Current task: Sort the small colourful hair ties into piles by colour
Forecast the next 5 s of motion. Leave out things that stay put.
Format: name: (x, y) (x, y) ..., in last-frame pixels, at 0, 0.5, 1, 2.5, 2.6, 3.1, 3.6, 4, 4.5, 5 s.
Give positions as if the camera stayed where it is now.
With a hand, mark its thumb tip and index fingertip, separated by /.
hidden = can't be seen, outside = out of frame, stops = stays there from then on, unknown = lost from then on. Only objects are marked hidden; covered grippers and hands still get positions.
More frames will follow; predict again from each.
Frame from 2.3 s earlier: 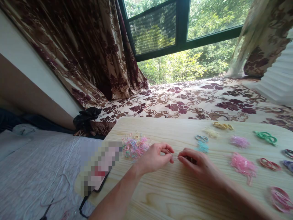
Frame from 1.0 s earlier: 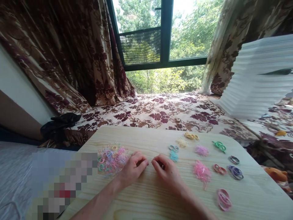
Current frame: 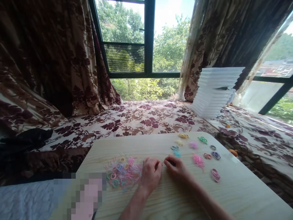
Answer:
small translucent pink hair tie: (163, 163) (164, 162) (203, 149) (201, 152) (199, 152) (195, 155) (195, 152) hidden hidden hidden
left hand: (161, 162)/(162, 167) (157, 159)/(159, 168) (161, 166)/(163, 168) (160, 168)/(161, 166) (160, 168)/(161, 166) (159, 167)/(161, 166) (159, 166)/(161, 165) (160, 165)/(161, 166) (144, 160)/(146, 163) (144, 171)/(147, 172)
right hand: (165, 161)/(165, 165) (165, 160)/(166, 166) (204, 147)/(203, 151) (206, 153)/(201, 152) (205, 153)/(199, 152) (204, 156)/(195, 155) (205, 154)/(195, 151) (206, 154)/(195, 153) (198, 157)/(192, 154) (167, 165)/(160, 169)

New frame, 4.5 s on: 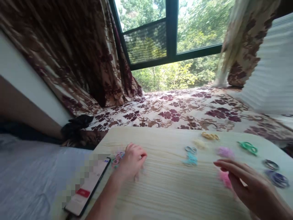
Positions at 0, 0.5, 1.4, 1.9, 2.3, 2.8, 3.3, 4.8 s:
small translucent blue hair tie: hidden hidden (144, 167) (159, 168) (164, 169) (176, 157) (191, 152) hidden
left hand: (144, 155)/(146, 159) (141, 167)/(145, 169) (141, 163)/(143, 166) (157, 169)/(159, 169) (161, 171)/(163, 171) (151, 160)/(154, 162) (142, 159)/(146, 162) (154, 169)/(157, 172)
right hand: (227, 171)/(214, 164) (169, 168)/(161, 170) (169, 172)/(161, 173) (167, 170)/(162, 168) (166, 170)/(163, 170) (179, 159)/(178, 160) (193, 151)/(192, 152) (171, 171)/(165, 172)

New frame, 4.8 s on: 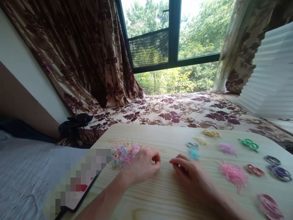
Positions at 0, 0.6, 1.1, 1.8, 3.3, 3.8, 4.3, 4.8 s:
small translucent pink hair tie: (160, 163) (168, 162) (170, 162) (220, 158) hidden hidden hidden hidden
left hand: (157, 161)/(160, 165) (166, 163)/(166, 161) (164, 157)/(165, 158) (158, 152)/(161, 153) (136, 148)/(139, 149) (148, 155)/(147, 157) (147, 153)/(150, 155) (149, 153)/(154, 153)
right hand: (174, 164)/(168, 165) (173, 165)/(167, 163) (173, 162)/(170, 165) (223, 158)/(222, 163) (177, 167)/(173, 169) stops

